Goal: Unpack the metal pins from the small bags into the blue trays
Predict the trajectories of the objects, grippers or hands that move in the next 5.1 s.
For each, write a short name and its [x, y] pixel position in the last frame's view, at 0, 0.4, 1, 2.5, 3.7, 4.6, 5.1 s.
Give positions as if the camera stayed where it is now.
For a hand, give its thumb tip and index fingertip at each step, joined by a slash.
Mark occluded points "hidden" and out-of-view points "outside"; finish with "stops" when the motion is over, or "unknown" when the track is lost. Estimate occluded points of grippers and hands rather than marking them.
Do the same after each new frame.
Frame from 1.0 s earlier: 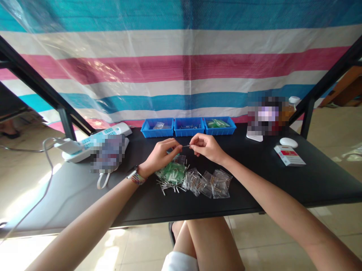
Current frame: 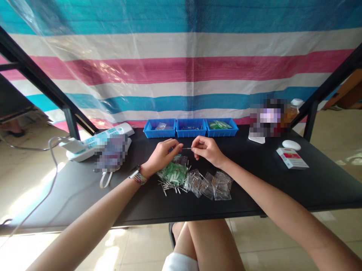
metal pin: hidden hidden hidden hidden hidden [189, 161] [188, 149]
small clear pin bag: hidden hidden [172, 152] [162, 127] hidden hidden hidden
small clear pin bag: hidden hidden hidden [187, 163] [187, 146] [163, 129] [162, 127]
left hand: [183, 146]/[179, 153] [175, 151]/[179, 150] [174, 149]/[172, 150] [158, 129]/[159, 126] [179, 146]/[185, 139] [159, 128]/[163, 128] [186, 151]/[186, 150]
right hand: [189, 150]/[195, 148] [204, 133]/[202, 131] [195, 146]/[192, 147] [188, 161]/[184, 164] [189, 145]/[191, 147] [194, 160]/[194, 160] [189, 146]/[193, 152]

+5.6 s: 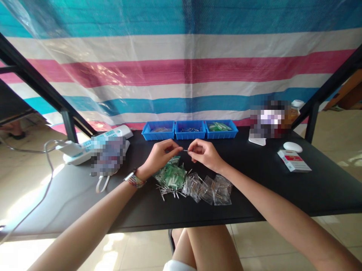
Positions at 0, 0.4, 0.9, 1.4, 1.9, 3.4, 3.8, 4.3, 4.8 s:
pile of green bags: [171, 176] [171, 176] [171, 176] [171, 176] [171, 176] [171, 176] [188, 180] [187, 164] [182, 163]
pile of clear pin bags: [208, 189] [208, 189] [208, 189] [208, 189] [208, 189] [208, 189] [204, 182] [202, 163] [201, 162]
heap of loose metal pins: [170, 191] [170, 191] [170, 191] [170, 191] [170, 191] [170, 191] [186, 195] [189, 179] [189, 177]
metal pin: [186, 151] [188, 129] hidden hidden hidden hidden hidden hidden hidden
small green pin bag: [172, 160] [172, 160] [172, 159] [180, 152] [185, 151] [219, 128] stops
left hand: [183, 149]/[179, 153] [177, 146]/[177, 151] [172, 156]/[173, 156] [179, 144]/[175, 143] [177, 149]/[186, 141] [179, 178]/[188, 155] [192, 190]/[195, 163] [192, 163]/[187, 147] [188, 165]/[187, 159]
right hand: [187, 154]/[190, 152] [196, 135]/[195, 131] [195, 146]/[191, 145] [189, 154]/[179, 147] [186, 151]/[184, 139] [219, 174]/[214, 150] [205, 191]/[200, 165] [204, 170]/[193, 148] [198, 167]/[189, 153]

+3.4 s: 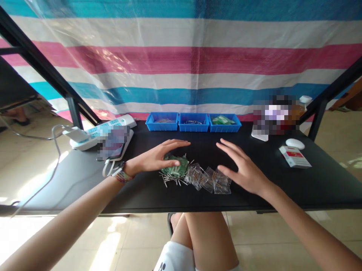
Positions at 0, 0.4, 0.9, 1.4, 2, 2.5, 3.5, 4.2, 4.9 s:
pile of green bags: [175, 167] [190, 169] [190, 154] [186, 152] [183, 154] stops
pile of clear pin bags: [209, 179] [206, 172] [204, 154] [204, 153] [203, 155] [205, 152] stops
heap of loose metal pins: [173, 179] [187, 183] [191, 168] stops
small green pin bag: hidden hidden hidden hidden [188, 149] [196, 129] [192, 136] [224, 116] [223, 118]
left hand: [182, 166]/[191, 145] [194, 179]/[197, 154] [194, 153]/[190, 138] [191, 155]/[190, 149] [177, 147]/[189, 147] [186, 134]/[191, 123] [186, 139]/[185, 132] [186, 143]/[189, 139] [186, 142]/[183, 139]
right hand: [221, 165]/[218, 142] [206, 180]/[203, 156] [206, 161]/[196, 139] [200, 158]/[192, 144] [193, 150]/[190, 150] [199, 128]/[197, 133] [197, 136]/[192, 133] [228, 115]/[228, 114] [214, 129]/[209, 120]

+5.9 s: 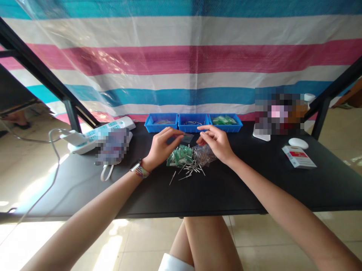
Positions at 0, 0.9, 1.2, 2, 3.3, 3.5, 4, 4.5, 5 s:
small clear pin bag: [187, 139] [164, 122] hidden hidden hidden hidden hidden hidden hidden
small clear pin bag: [201, 142] [201, 138] [195, 144] [186, 136] [164, 122] hidden hidden hidden hidden
small clear pin bag: hidden hidden hidden hidden [195, 147] [192, 142] [189, 136] [165, 122] hidden
left hand: [182, 138]/[183, 135] [178, 136]/[182, 126] [189, 148]/[194, 144] [182, 137]/[184, 137] [188, 146]/[191, 145] [186, 143]/[187, 132] [183, 136]/[184, 136] [157, 120]/[155, 115] [170, 129]/[172, 120]
right hand: [200, 134]/[198, 131] [203, 135]/[203, 137] [195, 139]/[194, 140] [200, 137]/[197, 142] [194, 144]/[191, 141] [192, 146]/[193, 147] [201, 137]/[198, 141] [210, 156]/[208, 148] [214, 155]/[219, 149]

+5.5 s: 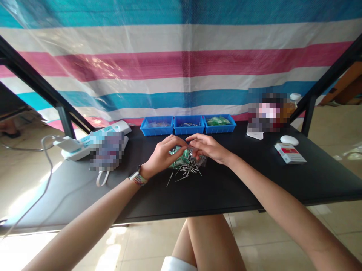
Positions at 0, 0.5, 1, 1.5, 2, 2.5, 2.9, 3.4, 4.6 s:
small clear pin bag: [192, 149] [190, 143] [158, 122] [160, 123] [161, 123] [161, 123] [161, 123] [161, 123] hidden
small clear pin bag: hidden hidden [207, 151] [207, 151] [207, 151] [207, 148] [198, 139] [189, 147] [158, 124]
left hand: [186, 149]/[186, 149] [185, 147]/[188, 141] [156, 123]/[152, 118] [162, 133]/[162, 126] [167, 135]/[163, 125] [167, 135]/[164, 124] [176, 143]/[181, 129] [185, 149]/[187, 147] [159, 127]/[155, 118]
right hand: [190, 144]/[188, 142] [192, 142]/[191, 136] [207, 155]/[205, 147] [209, 151]/[205, 146] [210, 151]/[208, 147] [209, 146]/[208, 146] [200, 137]/[198, 134] [188, 147]/[188, 143] [197, 154]/[191, 157]

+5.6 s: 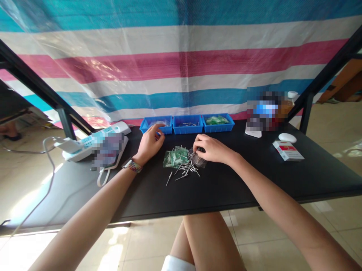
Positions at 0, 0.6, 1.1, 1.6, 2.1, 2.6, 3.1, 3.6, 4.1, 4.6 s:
small green pin bag: hidden hidden hidden hidden hidden [180, 153] [180, 147] [180, 146] [185, 143] [182, 139]
left hand: [163, 136]/[166, 126] [174, 140]/[177, 136] [182, 146]/[181, 147] [181, 147]/[182, 147] [180, 144]/[178, 149] [178, 149]/[177, 150] [178, 142]/[175, 144] [179, 138]/[178, 138] [177, 146]/[187, 139] [182, 144]/[176, 149]
right hand: [199, 151]/[196, 154] [195, 147]/[192, 144] [189, 148]/[192, 144] [188, 143]/[191, 146] [190, 140]/[194, 140] [202, 134]/[198, 135] [197, 139]/[193, 141] [188, 146]/[182, 144] [187, 142]/[184, 135] [185, 145]/[185, 143]

